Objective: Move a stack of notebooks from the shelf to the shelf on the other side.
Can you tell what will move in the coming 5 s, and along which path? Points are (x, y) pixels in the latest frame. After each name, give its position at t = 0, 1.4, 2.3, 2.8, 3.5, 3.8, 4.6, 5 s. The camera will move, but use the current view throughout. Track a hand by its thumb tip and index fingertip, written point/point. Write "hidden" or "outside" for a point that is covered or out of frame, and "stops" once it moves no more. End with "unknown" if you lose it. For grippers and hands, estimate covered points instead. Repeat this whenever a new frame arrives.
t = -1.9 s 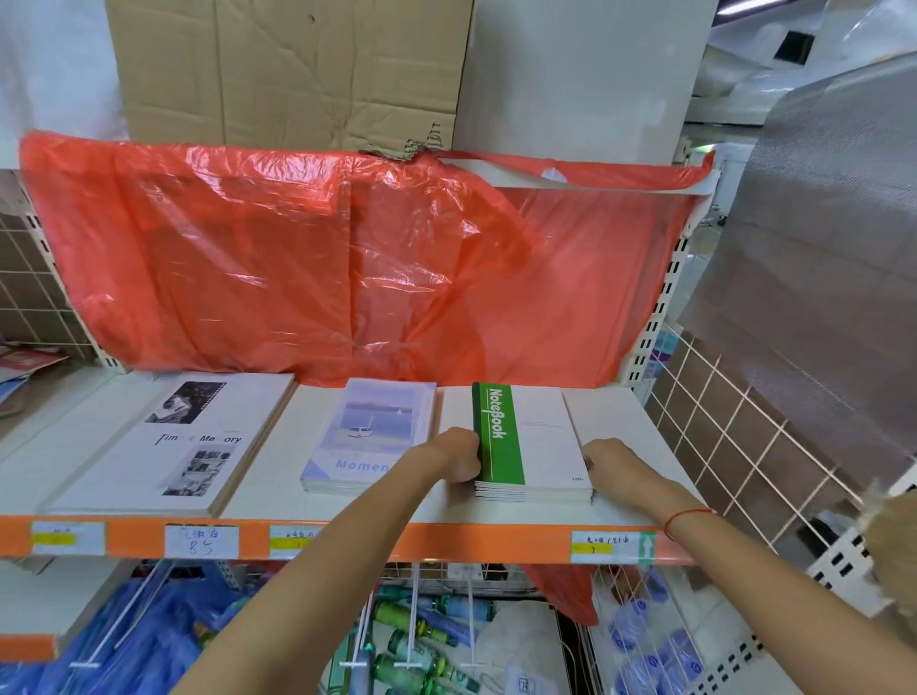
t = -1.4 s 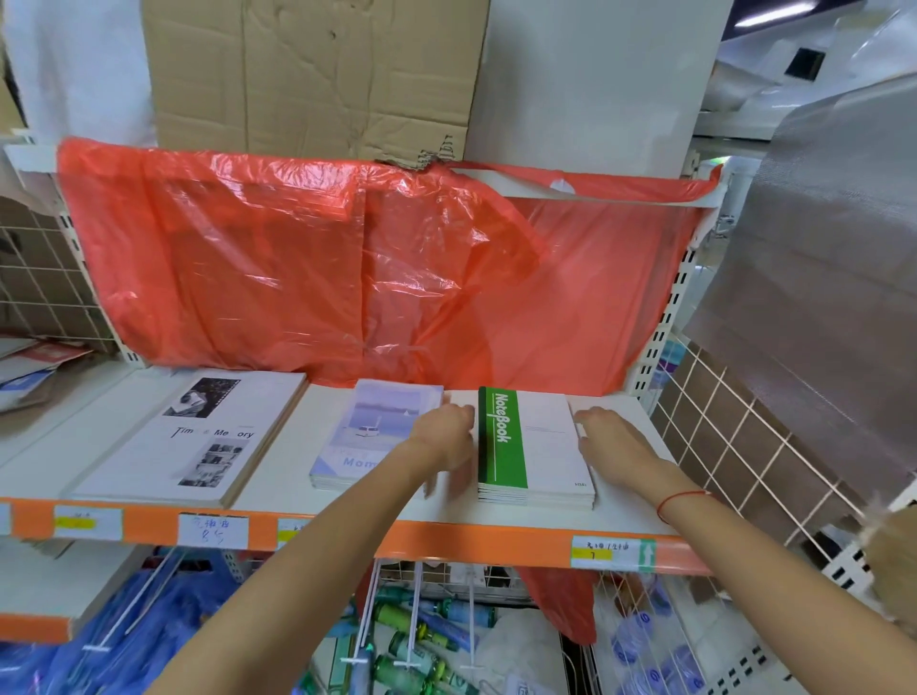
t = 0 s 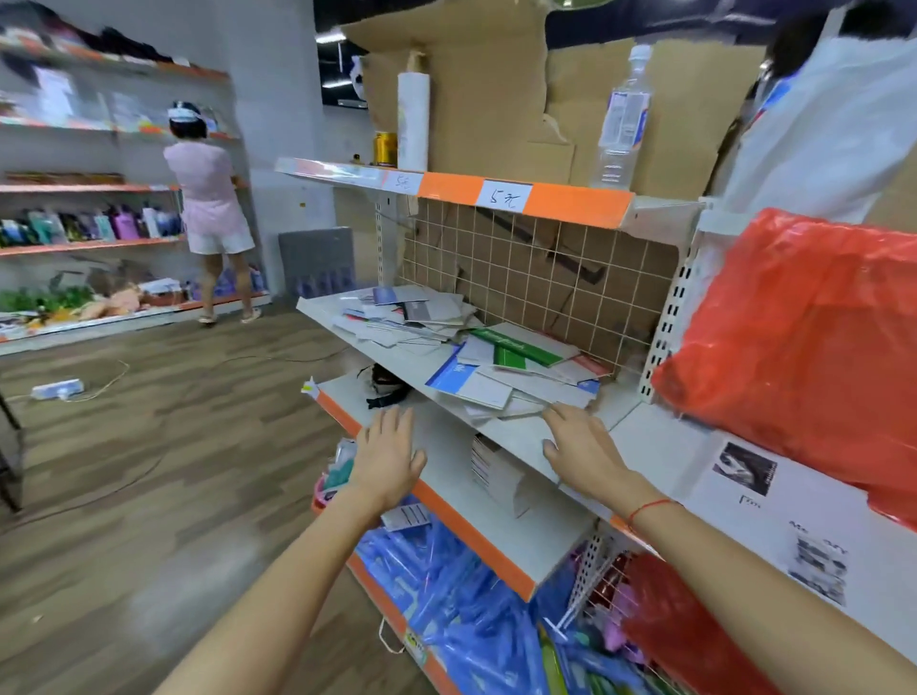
blue and white notebook: (401, 295) (376, 274) (378, 278) (379, 287) (377, 287) (376, 287) (382, 292) (383, 294)
green and white notebook: (524, 344) (503, 316) (482, 322) (476, 326) (468, 323) (467, 321) (455, 320) (456, 327)
left hand: (420, 454)/(404, 436) (397, 301)/(396, 289) (391, 311)/(406, 296) (389, 323)/(409, 309) (386, 322)/(407, 306) (387, 322)/(407, 306) (390, 331)/(412, 311) (393, 330)/(413, 309)
right hand: (552, 436)/(546, 415) (520, 338)/(529, 342) (470, 338)/(510, 349) (472, 348)/(477, 355) (467, 349)/(484, 326) (463, 345)/(479, 329) (434, 354)/(465, 324) (450, 358)/(480, 338)

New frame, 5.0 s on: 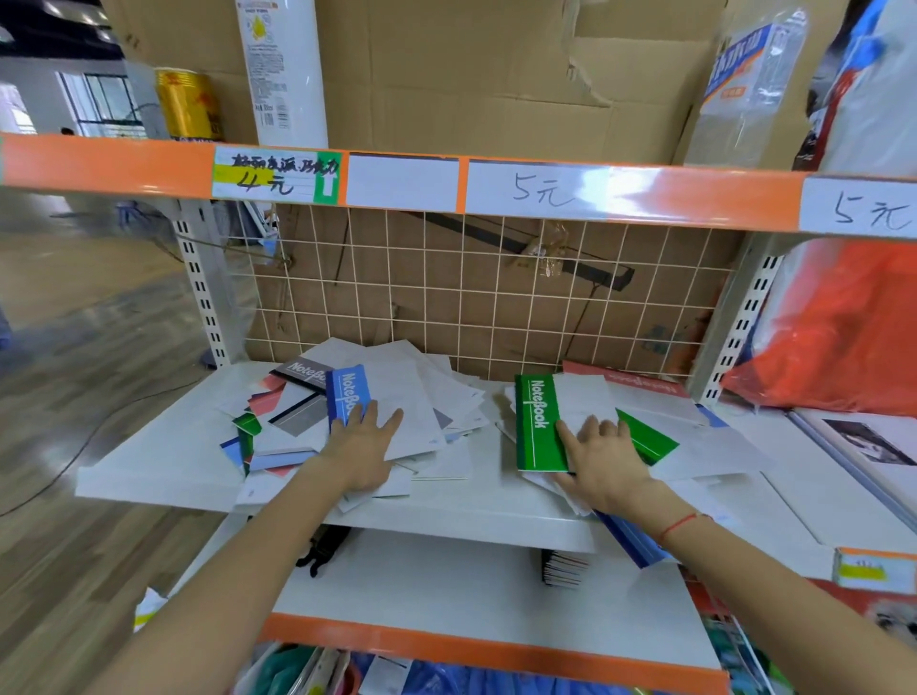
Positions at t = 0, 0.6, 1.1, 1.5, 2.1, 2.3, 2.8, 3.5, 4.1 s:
blue and white notebook: (384, 410) (542, 381) outside outside outside outside outside outside outside
green and white notebook: (570, 421) (680, 402) outside outside outside outside outside outside outside
left hand: (387, 454)/(397, 402) (500, 424)/(529, 389) outside outside outside outside outside outside outside
right hand: (547, 466)/(560, 413) (735, 480)/(690, 419) outside outside outside outside outside outside outside

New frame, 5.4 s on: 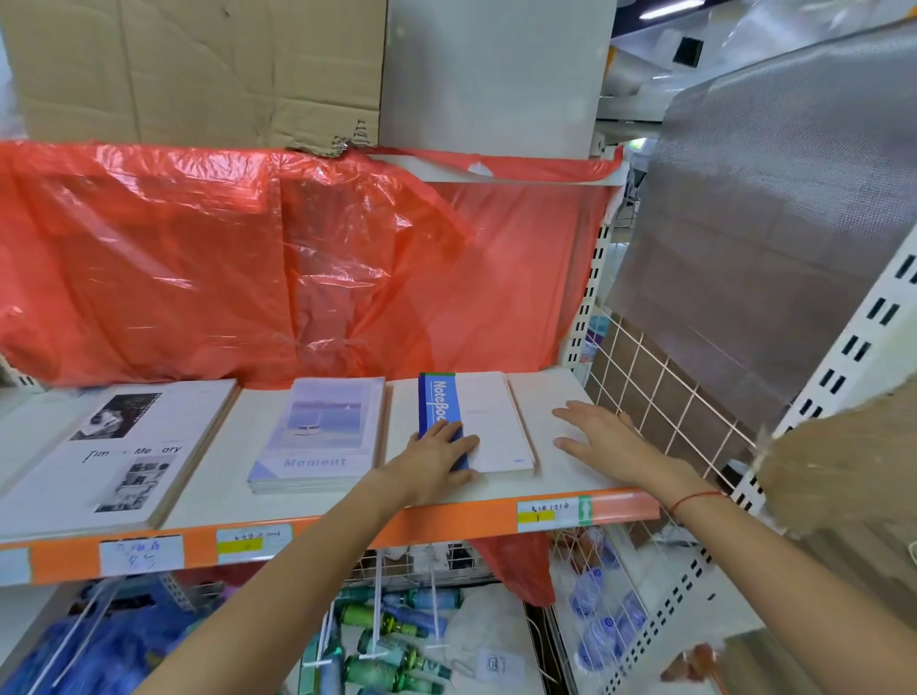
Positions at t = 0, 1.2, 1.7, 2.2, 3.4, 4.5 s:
left hand: (474, 468)/(473, 431) (478, 459)/(475, 427) (478, 458)/(474, 424) (367, 439)/(356, 408) outside outside
right hand: (554, 436)/(552, 404) (554, 438)/(551, 407) (552, 438)/(549, 408) (458, 431)/(453, 398) outside outside

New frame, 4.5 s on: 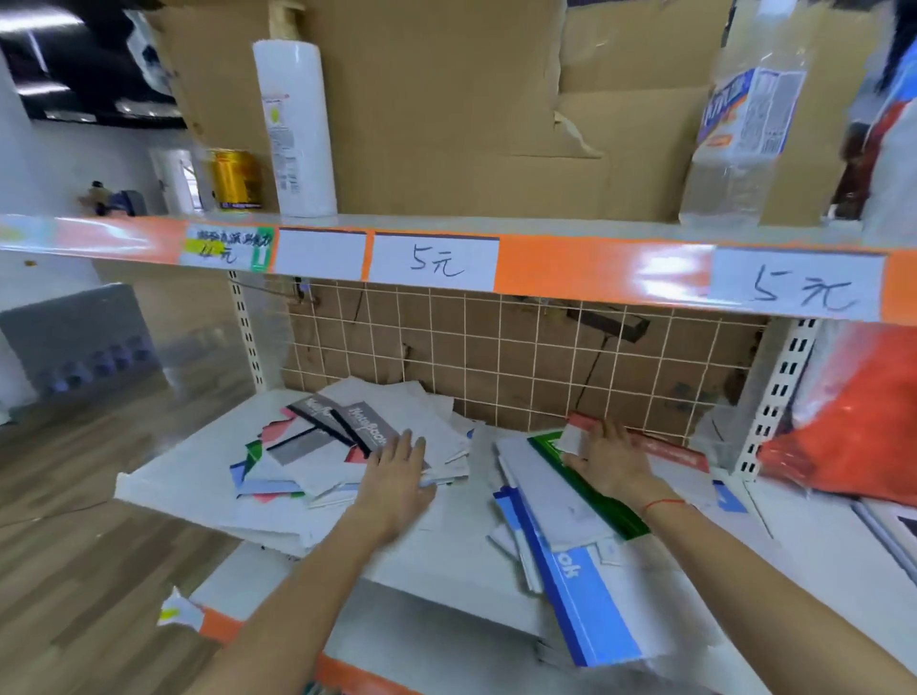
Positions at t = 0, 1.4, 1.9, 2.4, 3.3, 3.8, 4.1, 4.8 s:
gray and white notebook: (398, 427) (404, 450) (399, 454) (403, 447) outside outside outside outside
red and white notebook: (642, 459) (582, 471) (581, 472) (571, 474) outside outside outside outside
left hand: (433, 476)/(420, 428) (382, 496)/(409, 452) (382, 499)/(406, 462) (344, 530)/(391, 472) outside outside outside outside
right hand: (562, 448)/(597, 424) (527, 506)/(562, 480) (561, 507)/(565, 481) (576, 517)/(544, 464) outside unknown

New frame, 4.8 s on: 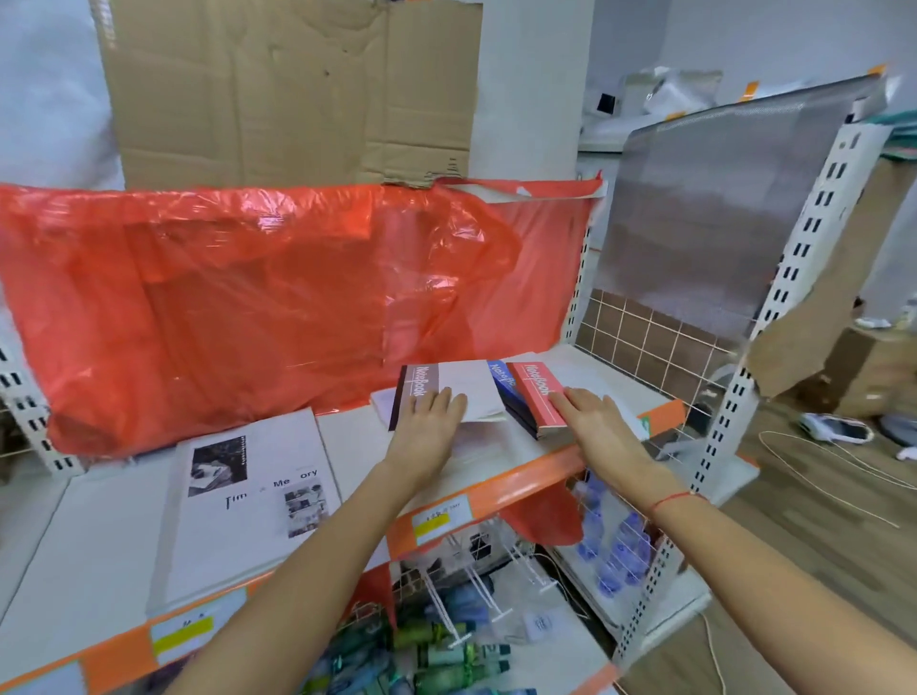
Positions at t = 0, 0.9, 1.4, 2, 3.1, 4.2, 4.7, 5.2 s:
gray and white notebook: (447, 394) (474, 386) (467, 380) (466, 380) (485, 371) (555, 382) stops
red and white notebook: (570, 397) (552, 385) (550, 384) (546, 383) (549, 382) hidden hidden hidden
left hand: (413, 445)/(443, 415) (470, 424)/(480, 396) (459, 440)/(478, 392) (457, 438)/(473, 393) (475, 415)/(493, 384) (568, 411)/(541, 386) (566, 410)/(537, 389) (564, 411)/(534, 391)
right hand: (603, 451)/(561, 403) (559, 426)/(535, 392) (552, 422)/(529, 390) (550, 422)/(526, 390) (562, 400)/(540, 374) (615, 388)/(601, 378) stops

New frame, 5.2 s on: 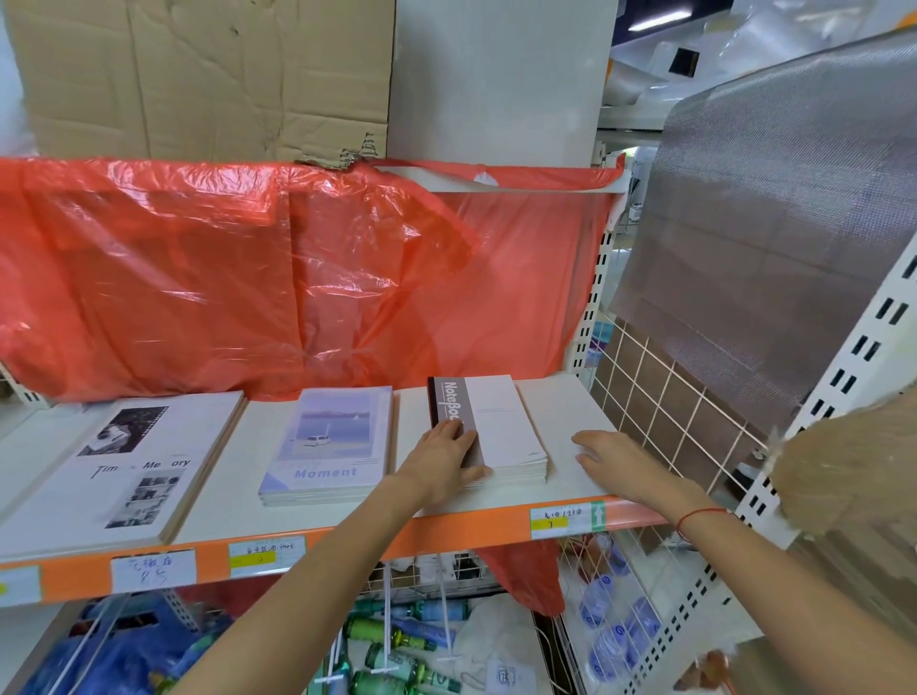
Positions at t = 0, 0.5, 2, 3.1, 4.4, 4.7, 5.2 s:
left hand: (488, 465)/(471, 429) (482, 445)/(466, 428) outside outside outside outside outside
right hand: (579, 452)/(572, 433) (572, 433)/(563, 416) outside outside outside outside outside

